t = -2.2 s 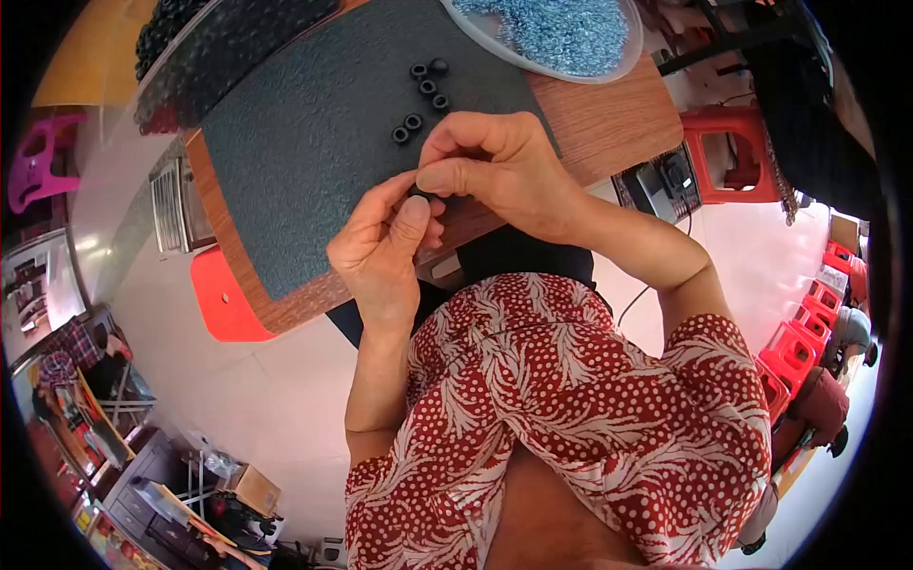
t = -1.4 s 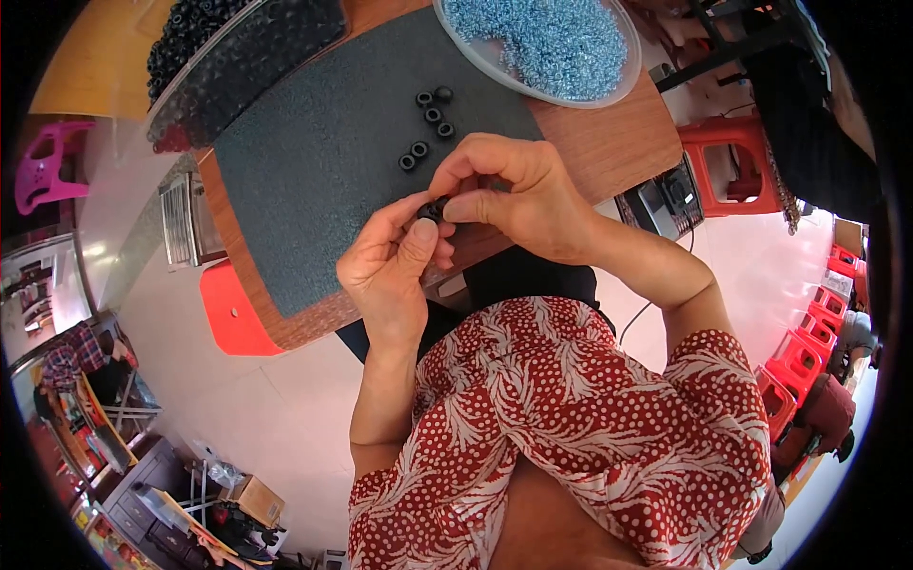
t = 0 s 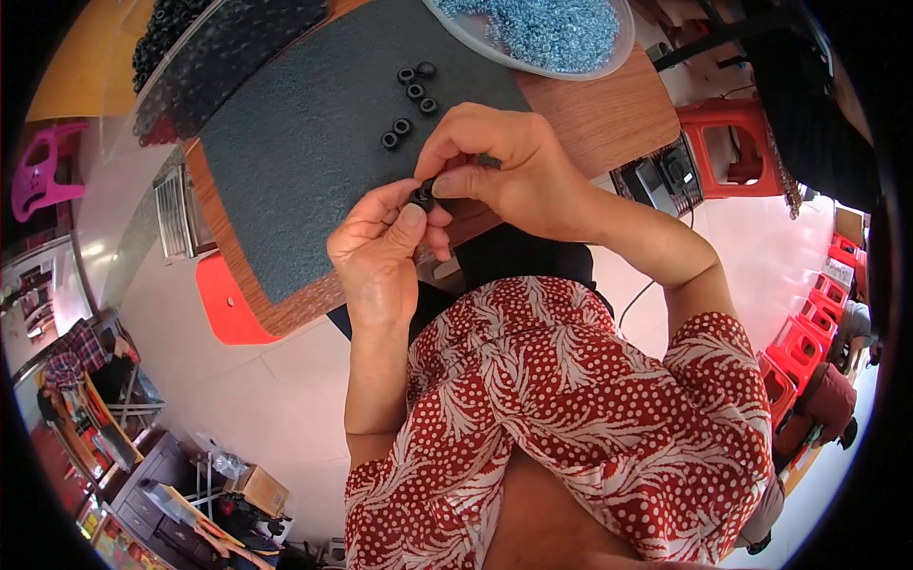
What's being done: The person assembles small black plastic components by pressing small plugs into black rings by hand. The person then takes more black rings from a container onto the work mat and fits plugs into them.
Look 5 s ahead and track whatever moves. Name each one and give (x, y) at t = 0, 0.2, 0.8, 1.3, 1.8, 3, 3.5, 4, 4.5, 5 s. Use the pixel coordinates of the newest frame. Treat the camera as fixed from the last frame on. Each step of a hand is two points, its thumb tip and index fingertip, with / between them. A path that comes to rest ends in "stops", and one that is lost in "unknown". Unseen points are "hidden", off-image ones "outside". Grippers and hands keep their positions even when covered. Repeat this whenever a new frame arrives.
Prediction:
black plastic ring: (421, 199) (423, 201) (425, 206) (426, 203) (426, 202) hidden hidden (440, 215) (438, 216) (429, 220)
left hand: (414, 203)/(419, 183) (415, 203)/(420, 183) (424, 206)/(425, 187) (427, 205)/(428, 186) (423, 203)/(425, 186) (421, 201)/(425, 187) (422, 206)/(432, 194) (426, 212)/(453, 224) (422, 221)/(444, 207) (412, 217)/(438, 209)
right hand: (446, 182)/(436, 172) (444, 187)/(438, 177) (446, 196)/(439, 190) (450, 196)/(454, 187) (444, 199)/(437, 187) (451, 221)/(457, 196) (451, 229)/(470, 203) (458, 230)/(485, 204) (448, 243)/(474, 209) (450, 233)/(470, 208)

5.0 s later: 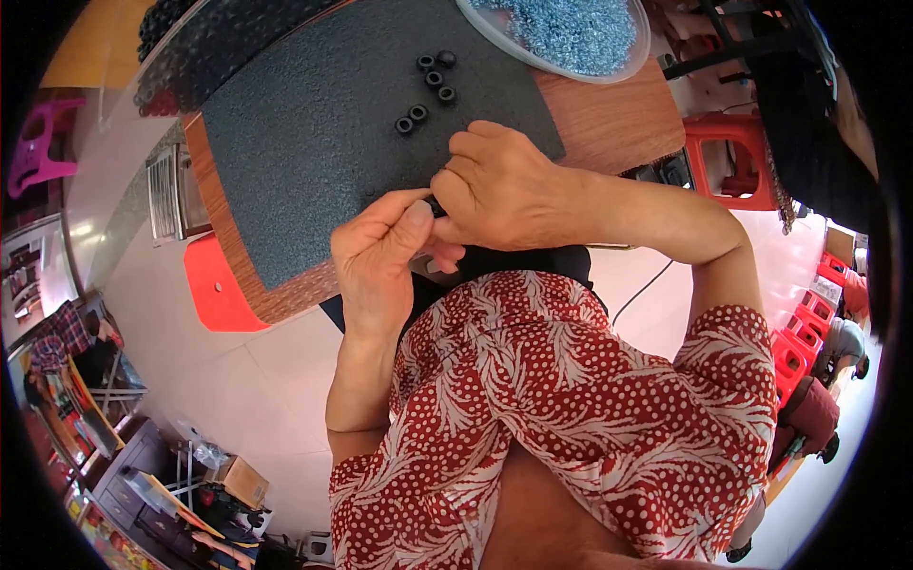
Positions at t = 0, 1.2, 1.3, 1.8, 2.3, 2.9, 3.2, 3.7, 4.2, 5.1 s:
black plastic ring: (404, 125) (404, 125) (404, 125) hidden hidden hidden hidden hidden (380, 180) (375, 183)
left hand: (418, 200)/(442, 195) (378, 170)/(382, 157) (384, 162)/(383, 149) (410, 150)/(407, 128) (376, 171)/(379, 149) (346, 189)/(357, 154) (338, 190)/(348, 158) (343, 186)/(342, 163) (374, 185)/(364, 170) (365, 188)/(357, 175)

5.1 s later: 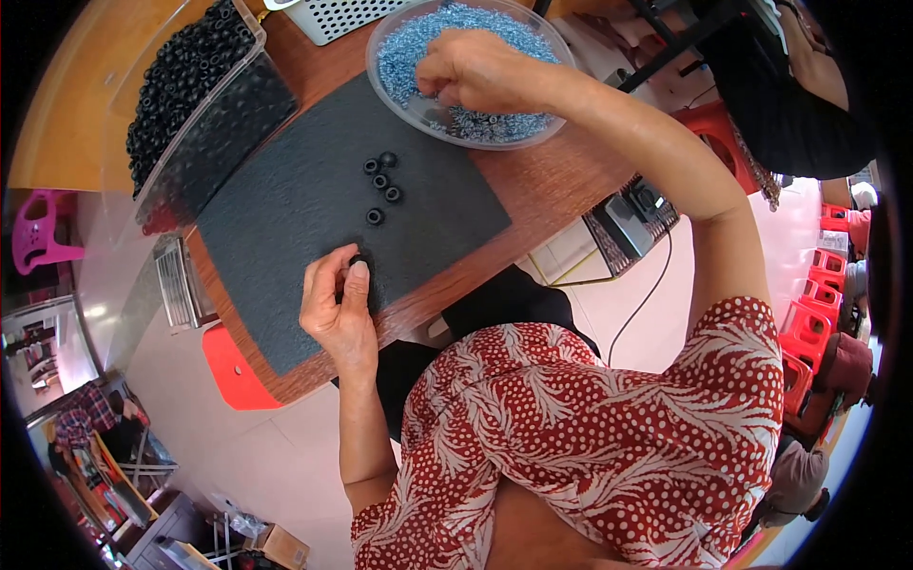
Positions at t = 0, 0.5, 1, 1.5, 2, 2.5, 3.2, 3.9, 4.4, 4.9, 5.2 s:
black plastic ring: (357, 262) (352, 261) (355, 262) (355, 244) (363, 253) (361, 253) (364, 260) (336, 245) (367, 250) (375, 251) (376, 250)
small bluish metal spring: hidden hidden hidden (386, 187) (359, 240) (364, 248) (371, 259) (344, 244) (376, 248) (384, 249) (385, 248)
left hand: (362, 261)/(354, 251) (353, 263)/(347, 251) (354, 262)/(347, 248) (346, 246)/(348, 224) (348, 251)/(356, 231) (359, 254)/(363, 233) (360, 259)/(366, 239) (325, 244)/(340, 223) (362, 255)/(375, 235) (370, 258)/(386, 234) unknown
right hand: (442, 82)/(435, 82) (445, 80)/(440, 79) (440, 105)/(443, 101) (401, 182)/(402, 170) (379, 235)/(374, 224) (378, 250)/(380, 232) (409, 165)/(410, 160) (314, 79)/(316, 69) (224, 51)/(221, 47) (201, 108)/(199, 116) (202, 107)/(199, 115)

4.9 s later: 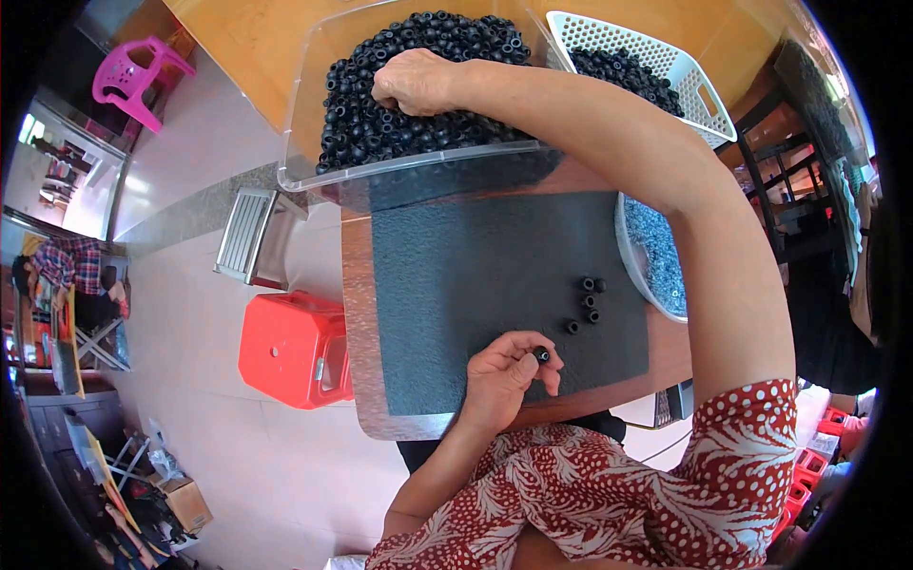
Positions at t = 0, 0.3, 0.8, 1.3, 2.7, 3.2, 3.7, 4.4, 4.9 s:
black plastic ring: (541, 355) (542, 354) (543, 353) (544, 353) (543, 355) (523, 330) (504, 316) (513, 328) (544, 352)
small bluish metal spring: (544, 355) (544, 354) (546, 353) (547, 353) (546, 355) (525, 329) (506, 315) (516, 326) (546, 350)
small black plug: hidden hidden hidden hidden hidden hidden (543, 278) (541, 296) (562, 344)
black plastic ring: hidden hidden hidden hidden hidden hidden (571, 253) (566, 220) (566, 220)
right hand: (405, 101)/(397, 107) (402, 99)/(393, 104) (407, 106)/(397, 103) (426, 92)/(416, 95) (447, 93)/(452, 99) (546, 294)/(546, 279) (575, 265)/(561, 244) (551, 307)/(547, 295) (569, 351)/(564, 344)

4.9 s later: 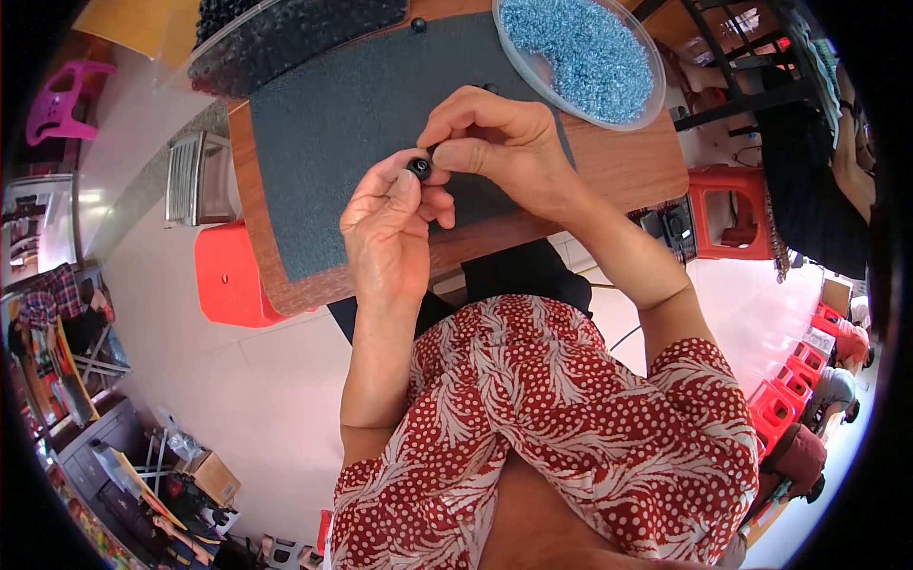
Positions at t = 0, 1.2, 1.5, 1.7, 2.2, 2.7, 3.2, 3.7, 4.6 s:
black plastic ring: (419, 168) (419, 175) (422, 176) (427, 175) (430, 175) (432, 179) (435, 182) (442, 191) hidden
small black plug: (432, 150) (429, 160) (433, 162) (437, 161) (438, 162) (438, 171) (444, 173) (451, 187) hidden
left hand: (404, 171)/(416, 153) (408, 179)/(415, 156) (413, 181)/(420, 157) (415, 179)/(421, 157) (420, 179)/(426, 158) (426, 180)/(431, 162) (434, 184)/(433, 164) (442, 193)/(441, 174) (444, 206)/(449, 194)
right hand: (441, 154)/(430, 145) (442, 158)/(432, 146) (446, 161)/(436, 150) (449, 160)/(440, 148) (448, 162)/(440, 153) (452, 163)/(447, 158) (457, 175)/(453, 166) (461, 186)/(466, 180) (469, 212)/(466, 201)

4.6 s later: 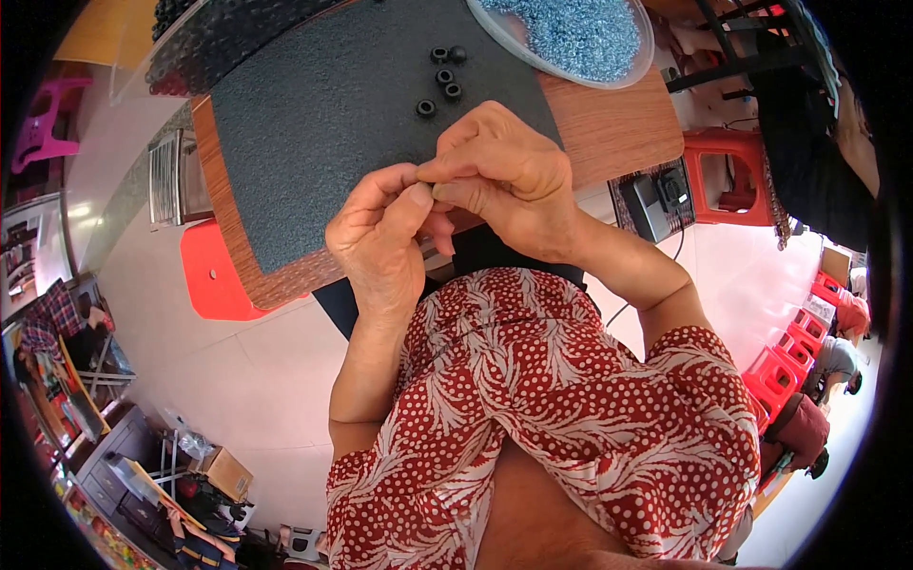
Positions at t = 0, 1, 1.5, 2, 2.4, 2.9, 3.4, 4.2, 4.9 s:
left hand: (416, 184)/(421, 170) (402, 172)/(414, 162) (404, 175)/(424, 171) (423, 175)/(428, 162) (407, 178)/(411, 160) (431, 179)/(420, 159) (440, 188)/(431, 158) (448, 189)/(448, 161) (445, 191)/(448, 164)
right hand: (443, 188)/(438, 177) (439, 192)/(448, 168) (436, 193)/(451, 170) (444, 194)/(432, 157) (429, 215)/(428, 166) (437, 140)/(443, 211) (437, 145)/(441, 199) (467, 147)/(446, 197) (471, 144)/(449, 202)

